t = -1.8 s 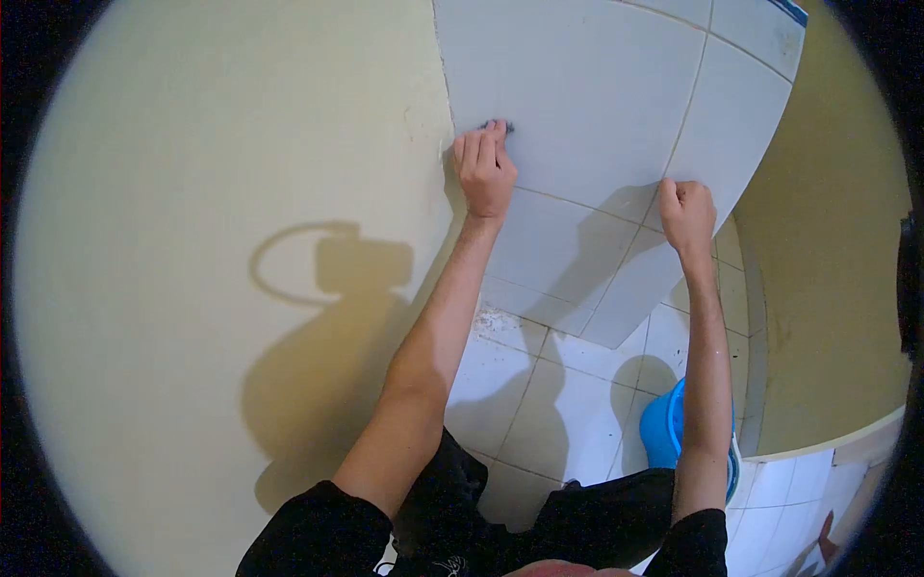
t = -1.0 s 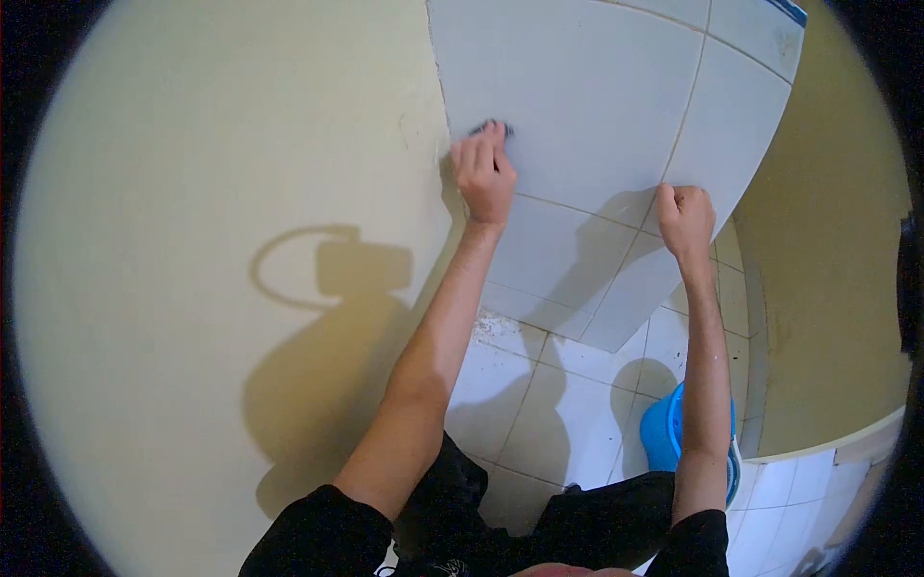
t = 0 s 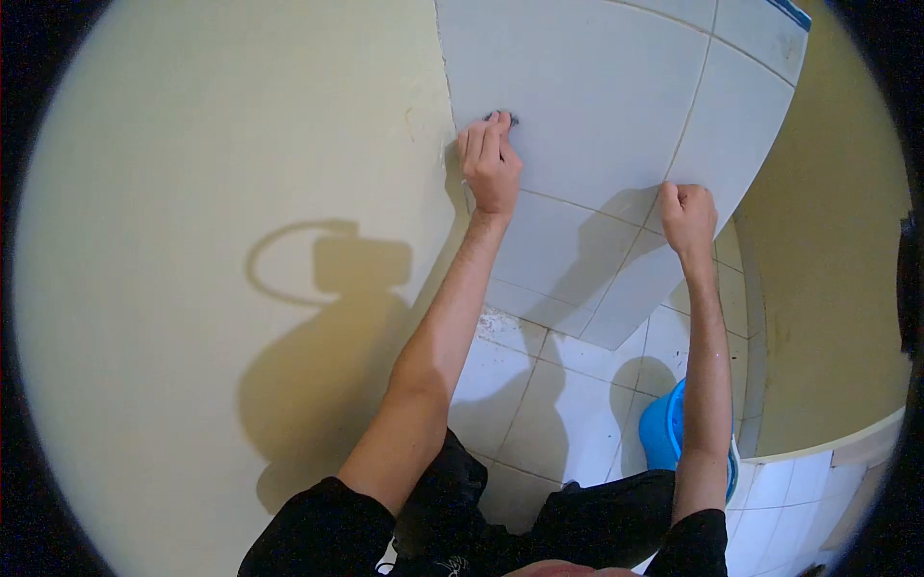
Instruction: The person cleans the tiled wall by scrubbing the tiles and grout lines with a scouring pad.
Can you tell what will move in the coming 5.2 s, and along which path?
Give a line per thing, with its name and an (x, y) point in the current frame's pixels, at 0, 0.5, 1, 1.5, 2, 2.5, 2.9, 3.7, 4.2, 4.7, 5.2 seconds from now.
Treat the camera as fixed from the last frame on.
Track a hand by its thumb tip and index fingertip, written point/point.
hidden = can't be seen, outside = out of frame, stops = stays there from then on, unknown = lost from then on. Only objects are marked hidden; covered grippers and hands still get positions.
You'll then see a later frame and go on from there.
dark steel scouring pad: (501, 124) (492, 118) (488, 93) (491, 89) (491, 103) (490, 109) (491, 92) (490, 103) (494, 150) (495, 167) (486, 154)
left hand: (502, 121)/(505, 119) (495, 116)/(497, 112) (492, 92)/(494, 86) (491, 91)/(494, 84) (493, 105)/(495, 98) (491, 110)/(494, 104) (497, 95)/(497, 86) (494, 103)/(496, 97) (497, 149)/(497, 146) (497, 167)/(499, 167) (487, 152)/(486, 148)

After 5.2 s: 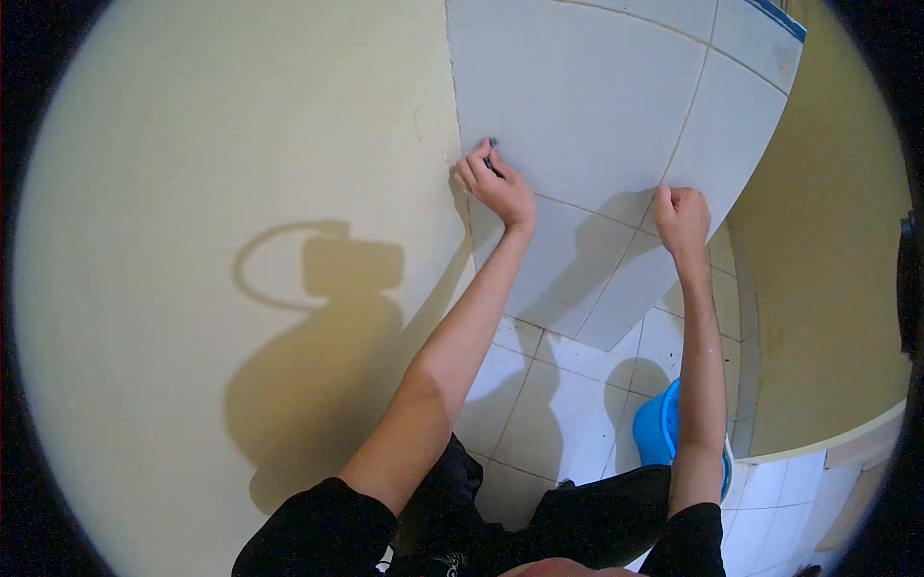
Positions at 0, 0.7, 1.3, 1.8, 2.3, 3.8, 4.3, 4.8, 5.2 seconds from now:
dark steel scouring pad: (489, 153) (476, 154) (476, 173) (477, 168) (481, 171) (493, 175) (501, 165) (488, 182) (492, 172)
left hand: (490, 150)/(489, 147) (474, 145)/(469, 145) (472, 161)/(465, 163) (473, 158)/(468, 157) (479, 159)/(473, 162) (488, 167)/(484, 169) (499, 153)/(493, 156) (487, 173)/(481, 173) (498, 164)/(490, 162)

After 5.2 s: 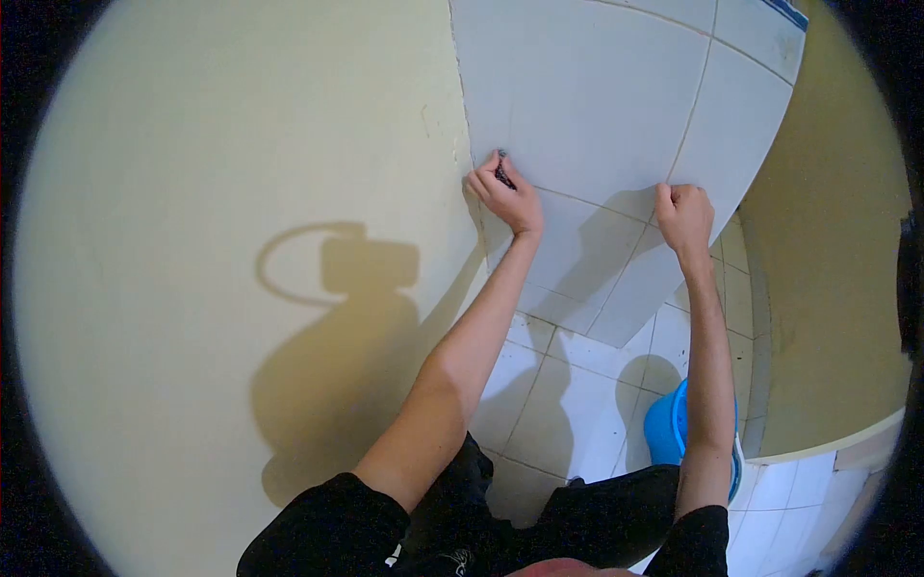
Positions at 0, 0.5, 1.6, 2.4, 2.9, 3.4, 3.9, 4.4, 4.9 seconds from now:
dark steel scouring pad: (501, 167) (519, 138) (610, 197) (600, 200) (569, 165) (597, 156) (577, 169) (523, 89) (596, 122)
left hand: (506, 159)/(499, 157) (532, 134)/(534, 129) (615, 206)/(625, 203) (602, 212)/(615, 211) (579, 170)/(581, 169) (606, 167)/(613, 162) (583, 178)/(590, 172) (532, 82)/(528, 78) (598, 125)/(602, 126)

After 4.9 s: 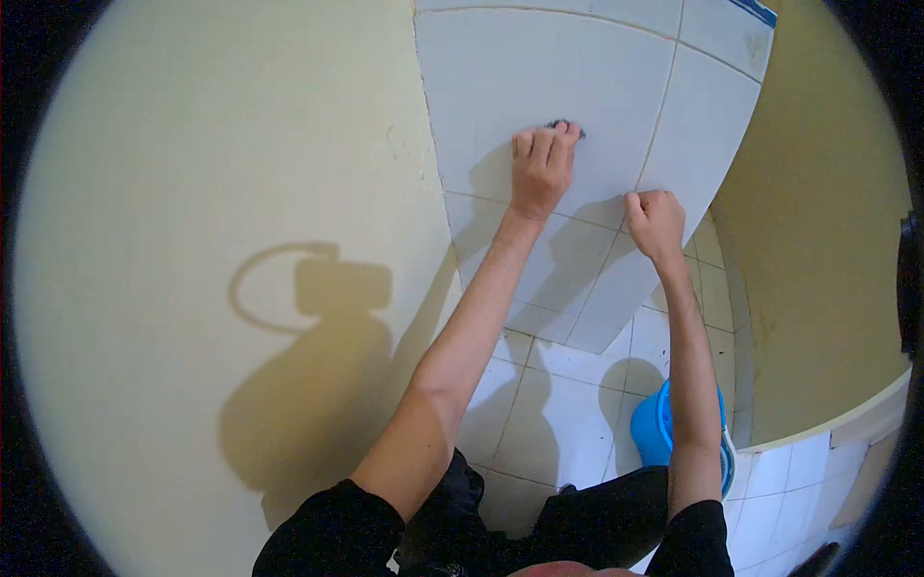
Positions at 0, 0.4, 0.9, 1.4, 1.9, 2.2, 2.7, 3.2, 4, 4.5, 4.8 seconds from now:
dark steel scouring pad: (564, 131) (529, 146) (505, 128) (557, 136) (549, 131) (525, 125) (526, 125) (526, 125) (525, 125) (540, 131) (561, 141)
left hand: (567, 134)/(571, 135) (540, 146)/(540, 144) (517, 124)/(515, 122) (567, 139)/(564, 142) (555, 133)/(552, 137) (535, 125)/(530, 131) (536, 125)/(531, 133) (535, 126)/(532, 131) (535, 125)/(532, 130) (548, 132)/(547, 137) (567, 144)/(567, 147)
right hand: (627, 191)/(639, 214) (626, 196)/(640, 218) (627, 194)/(639, 218) (626, 195)/(638, 217) (734, 210)/(739, 255) (791, 560)/(814, 478) unknown

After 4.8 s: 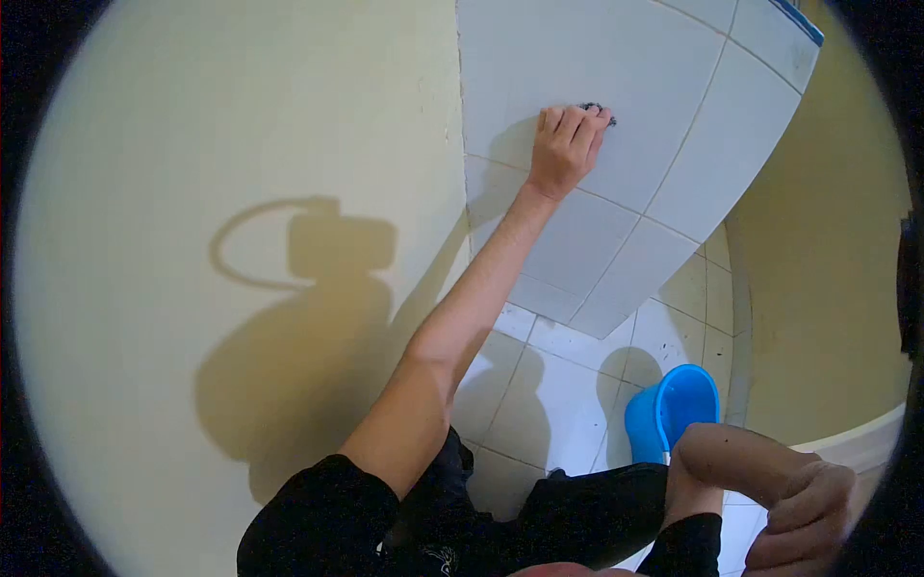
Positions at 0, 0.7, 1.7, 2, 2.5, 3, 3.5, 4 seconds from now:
dark steel scouring pad: (595, 115) (596, 115) (596, 115) (596, 116) (596, 115) (615, 120) (629, 119) (619, 105)
left hand: (601, 119)/(601, 122) (602, 120)/(603, 118) (600, 122)/(604, 117) (600, 123)/(604, 115) (601, 122)/(604, 117) (616, 129)/(623, 128) (631, 128)/(636, 126) (624, 114)/(628, 110)

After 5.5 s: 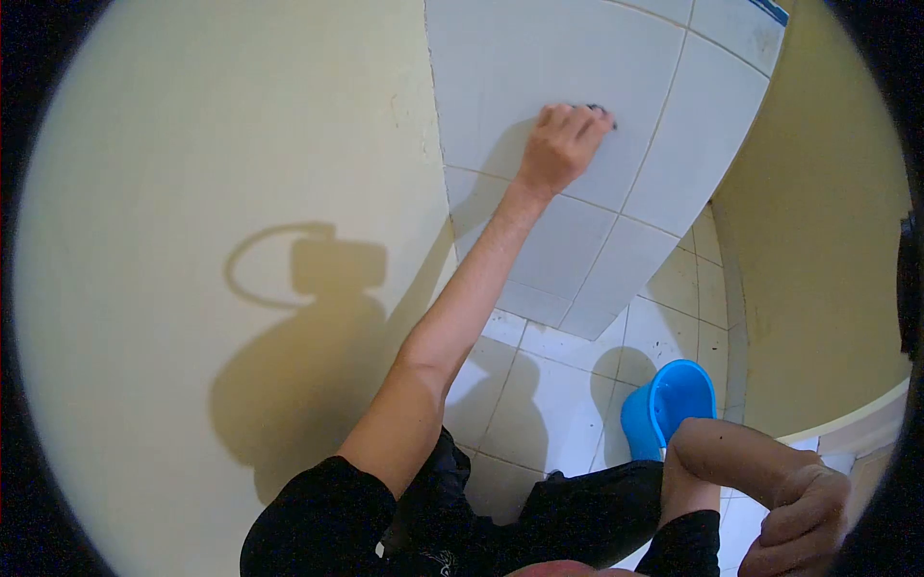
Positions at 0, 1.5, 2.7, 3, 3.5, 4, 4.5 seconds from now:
dark steel scouring pad: (598, 117) (609, 129) (588, 112) (607, 137) (582, 118) (496, 100) (521, 103)
left hand: (600, 126)/(607, 121) (615, 137)/(617, 137) (596, 125)/(601, 120) (612, 153)/(623, 146) (592, 127)/(595, 121) (505, 89)/(504, 91) (534, 105)/(533, 103)

